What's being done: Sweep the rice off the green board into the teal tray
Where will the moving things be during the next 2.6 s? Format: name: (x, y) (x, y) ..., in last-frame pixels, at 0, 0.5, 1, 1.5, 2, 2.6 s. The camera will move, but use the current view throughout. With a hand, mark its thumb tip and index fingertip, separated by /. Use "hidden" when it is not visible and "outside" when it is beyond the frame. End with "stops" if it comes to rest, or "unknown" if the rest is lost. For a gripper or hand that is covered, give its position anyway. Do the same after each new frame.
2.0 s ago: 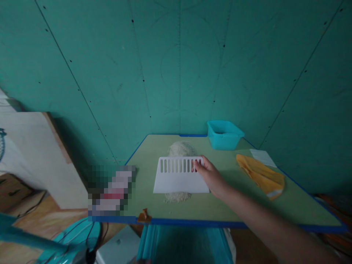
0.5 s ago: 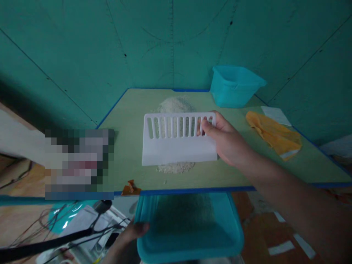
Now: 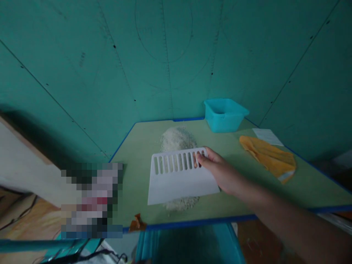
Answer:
white slotted plastic scraper: (182, 177) (183, 182) (185, 183) (188, 181) (188, 182) (195, 188)
shallow teal tray: outside (192, 263) (189, 262) (197, 259) (201, 258) outside
white rice grains: (181, 203) (184, 214) (185, 216) (185, 216) (186, 216) (192, 220)
right hand: (195, 154)/(200, 162) (195, 158)/(199, 166) (196, 160)/(201, 167) (198, 159)/(202, 165) (195, 164)/(198, 164) (203, 170)/(209, 171)

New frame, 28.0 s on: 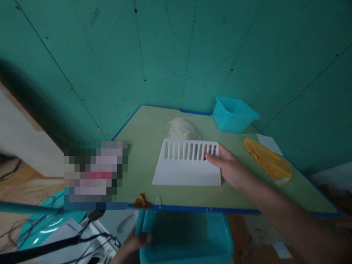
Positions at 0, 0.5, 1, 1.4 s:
white slotted plastic scraper: (188, 164) (190, 174) stops
right hand: (205, 155)/(203, 149) (205, 161)/(204, 155) stops

